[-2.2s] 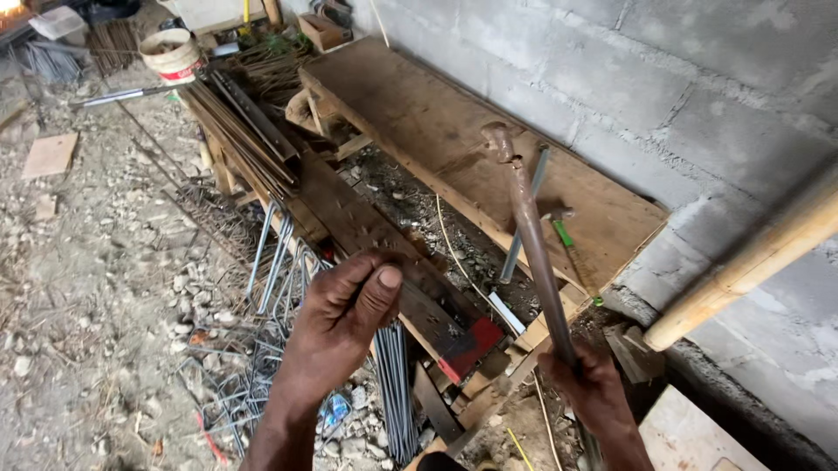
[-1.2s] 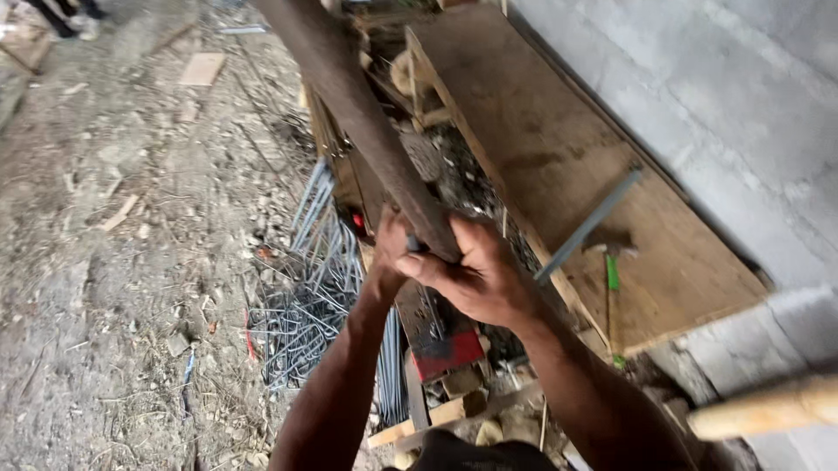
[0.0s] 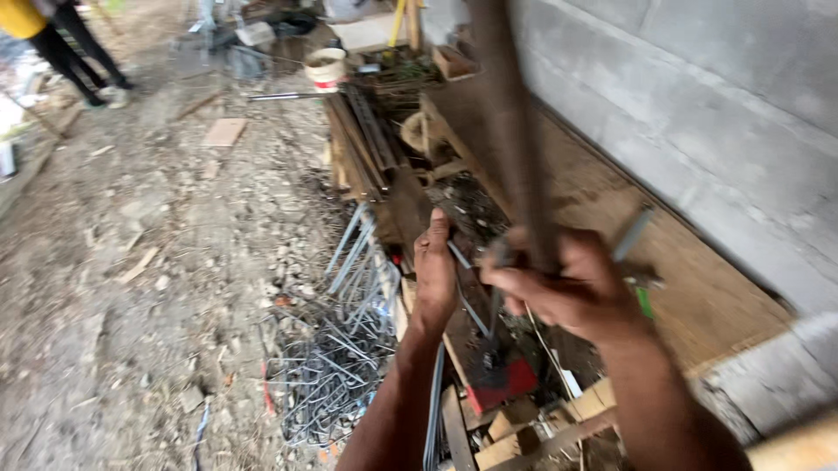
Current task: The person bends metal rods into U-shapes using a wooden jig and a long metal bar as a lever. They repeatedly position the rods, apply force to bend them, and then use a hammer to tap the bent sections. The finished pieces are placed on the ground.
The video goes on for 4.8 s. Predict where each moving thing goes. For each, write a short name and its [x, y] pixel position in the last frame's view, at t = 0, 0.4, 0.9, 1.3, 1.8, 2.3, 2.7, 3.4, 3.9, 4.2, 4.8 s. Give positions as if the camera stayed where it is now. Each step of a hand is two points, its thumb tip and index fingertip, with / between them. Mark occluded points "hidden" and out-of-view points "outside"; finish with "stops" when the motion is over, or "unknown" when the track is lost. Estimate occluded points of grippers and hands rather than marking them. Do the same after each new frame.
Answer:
long rusty metal bending bar: [534, 222] [543, 316] [586, 394] [548, 359] [531, 365] [527, 363] [522, 374] [517, 374] [562, 370] [583, 354] [571, 312]
steel rod bent into a rectangular loop: [474, 288] [455, 363] [474, 365] [463, 320] [456, 320] [452, 318] [455, 318] [452, 314] stops
left hand: [441, 212]/[456, 249] [441, 332]/[445, 302] [468, 380]/[467, 368] [447, 335]/[442, 319] [445, 338]/[440, 325] [445, 343]/[439, 333] [452, 348]/[442, 335] [446, 345]/[436, 335] [444, 352]/[432, 344] [491, 421]/[499, 440] [522, 428]/[532, 442]
right hand: [493, 274]/[491, 270] [527, 376]/[528, 400] [563, 463]/[580, 467] [528, 405]/[545, 404] [517, 403]/[537, 403] [514, 400]/[530, 402] [517, 407]/[527, 409] [509, 402]/[518, 402] [570, 394]/[573, 415] [604, 379]/[614, 403] [580, 325]/[586, 332]

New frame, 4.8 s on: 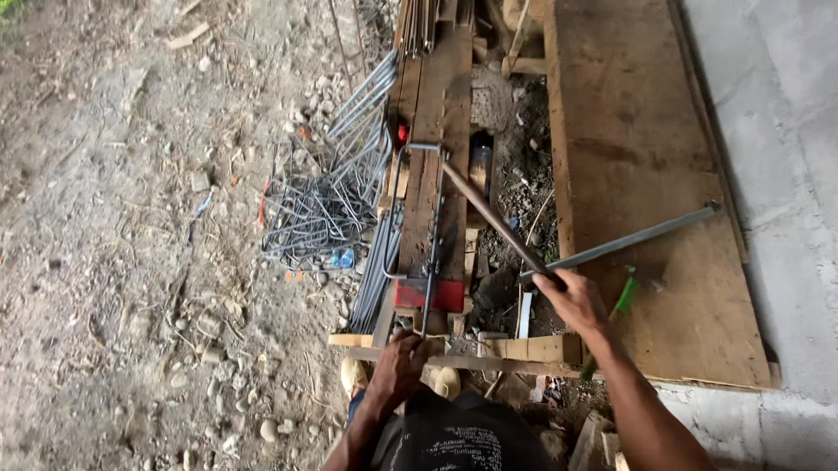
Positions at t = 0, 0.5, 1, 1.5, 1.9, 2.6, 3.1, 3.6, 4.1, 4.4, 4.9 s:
long rusty metal bending bar: [540, 268] [580, 342] [587, 326] [577, 358] [570, 362] [572, 396] [454, 466] [491, 450] [500, 444] [481, 453] [475, 460]
left hand: [427, 342]/[433, 357] [429, 344]/[432, 354] [431, 347]/[432, 354] [428, 347]/[428, 356] [427, 357]/[419, 365] [418, 361]/[397, 284] [365, 313]/[392, 282] [373, 326]/[395, 288] stops
right hand: [538, 284]/[544, 293] [580, 346]/[574, 352] [571, 322]/[576, 332] [566, 364]/[575, 350] [583, 381]/[606, 398] [571, 410]/[598, 434] [456, 470]/outside [484, 465]/outside outside outside [466, 469]/outside

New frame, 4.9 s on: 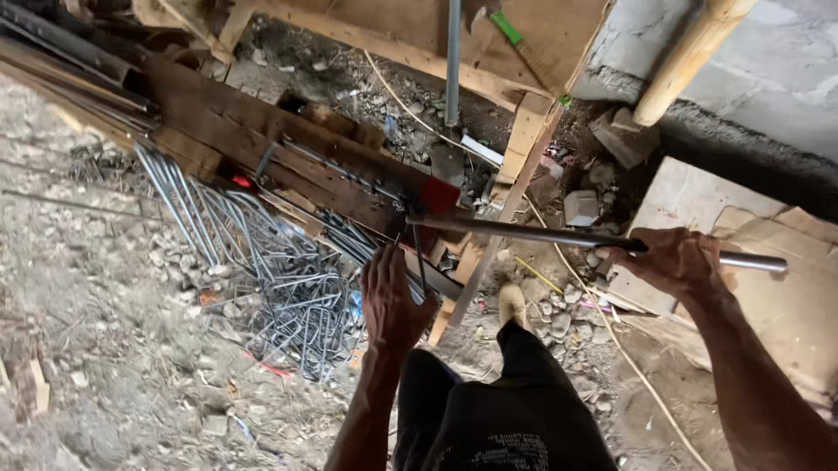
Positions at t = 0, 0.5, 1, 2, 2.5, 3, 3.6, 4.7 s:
long rusty metal bending bar: [596, 241] [600, 282] [547, 361] [585, 306] [594, 277] [587, 283] [553, 266] [558, 280]
steel rod bent into a rectangular loop: [334, 194] [328, 199] [323, 201] [323, 194] [322, 197] stops
left hand: [427, 292]/[400, 249] [408, 290]/[398, 255] [375, 278]/[378, 258] [376, 286]/[387, 256] [382, 285]/[386, 255] [337, 253]/[347, 245] [360, 240]/[369, 251] [159, 261]/[213, 217]
right hand: [601, 252]/[631, 254] [603, 299]/[650, 328] [535, 379]/[572, 403] [593, 327]/[625, 331] [616, 289]/[642, 303] [614, 311]/[642, 311] [554, 272]/[559, 291] [568, 317]/[564, 336]

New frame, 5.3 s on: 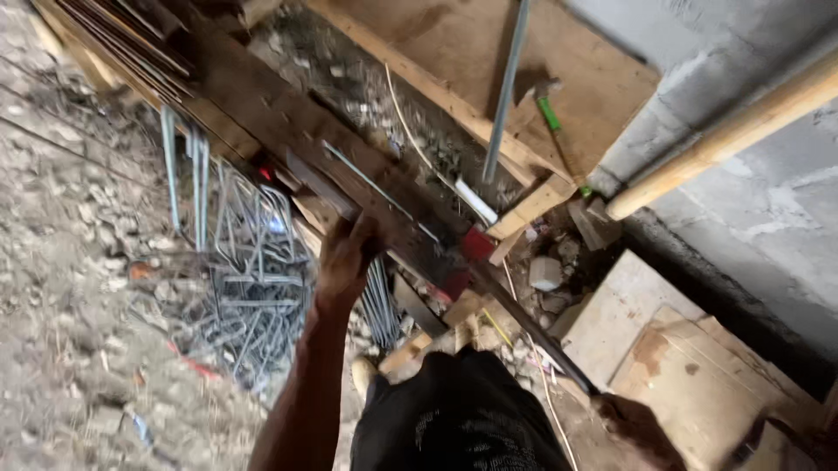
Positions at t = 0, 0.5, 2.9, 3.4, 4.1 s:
long rusty metal bending bar: [566, 366] [558, 383] [527, 236] [470, 209] [465, 218]
steel rod bent into a rectangular loop: [371, 216] [384, 214] [373, 292] [370, 299] [367, 302]
left hand: [372, 213]/[372, 225] [275, 131]/[312, 137] [301, 361]/[298, 359] [300, 362]/[297, 364] [302, 370]/[301, 367]
right hand: [596, 403]/[596, 413] [584, 418]/[582, 425] [576, 266]/[593, 283] [500, 204]/[535, 202] [498, 203]/[526, 198]

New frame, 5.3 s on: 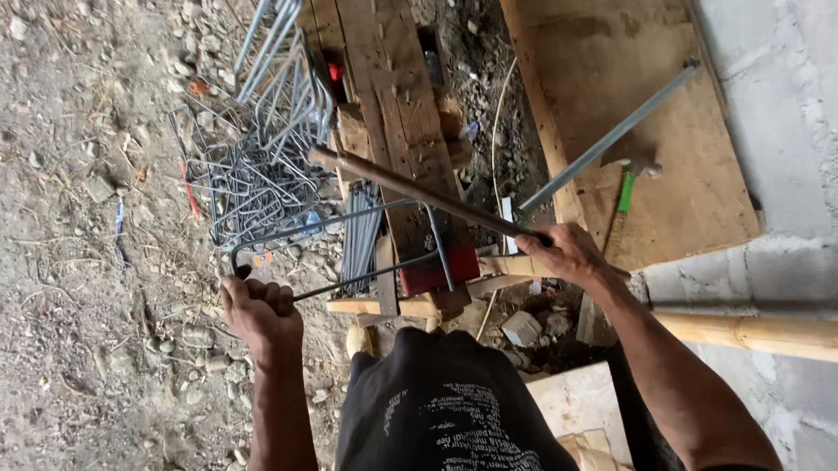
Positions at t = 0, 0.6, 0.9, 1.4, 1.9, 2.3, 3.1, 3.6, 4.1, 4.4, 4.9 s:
long rusty metal bending bar: [471, 215] [480, 222] [501, 227] [479, 217] [433, 202] [418, 172] [432, 210] [405, 198] [390, 183] [393, 186] [427, 209]
steel rod bent into a rectangular loop: [338, 253] [350, 269] [334, 263] [331, 234] [332, 245] [335, 240] [342, 250] stops
left hand: [235, 278]/[243, 272] [239, 288]/[251, 277] [214, 286]/[226, 269] [217, 233]/[234, 227] [225, 257]/[239, 251] [231, 252]/[245, 251] [242, 267]/[252, 267] [254, 265]/[260, 260] [374, 296]/[391, 294] [452, 272]/[455, 295] [447, 269]/[452, 296]
right hand: [517, 243]/[543, 267] [534, 240]/[558, 260] [551, 251]/[573, 275] [526, 250]/[547, 274] [472, 235]/[491, 250] [430, 224]/[457, 231] [468, 218]/[503, 232] [438, 219]/[471, 225] [422, 221]/[449, 221] [422, 220]/[452, 222] [460, 208]/[496, 220]

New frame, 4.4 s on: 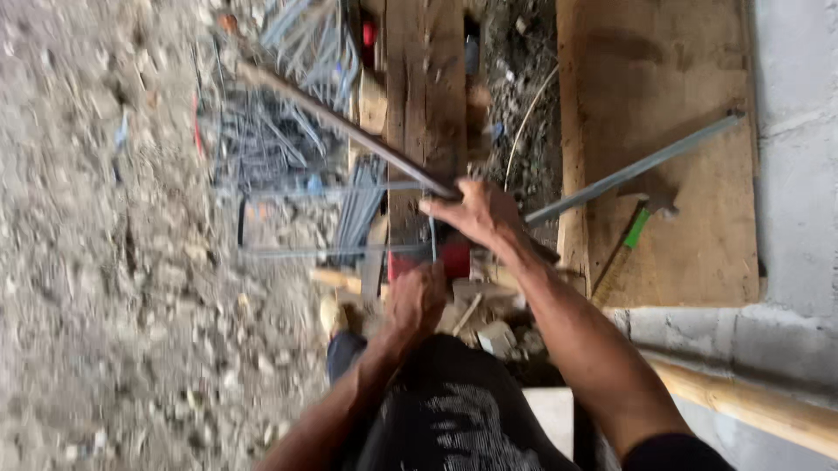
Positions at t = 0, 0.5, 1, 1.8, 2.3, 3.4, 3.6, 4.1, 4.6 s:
long rusty metal bending bar: [406, 166] [436, 199] [445, 203] [472, 224] [596, 305] [596, 304] [572, 331] [575, 330] [585, 330]
steel rod bent into a rectangular loop: [337, 220] [338, 217] [327, 206] [342, 222] [342, 215] [336, 214] [337, 212] [348, 214] [354, 205]
left hand: [446, 269]/[444, 293] [443, 265]/[441, 293] [432, 275]/[430, 291] [327, 254]/[308, 174] [304, 244]/[340, 177] [298, 245]/[338, 180] [300, 240]/[338, 177] [302, 240]/[342, 176] [314, 242]/[343, 169]
right hand: [428, 209]/[459, 218] [470, 206]/[504, 227] [476, 221]/[512, 234] [511, 252]/[538, 271] [608, 338]/[616, 334] [599, 325]/[611, 310] [576, 348]/[591, 332] [577, 343]/[593, 330] [576, 344]/[598, 340]

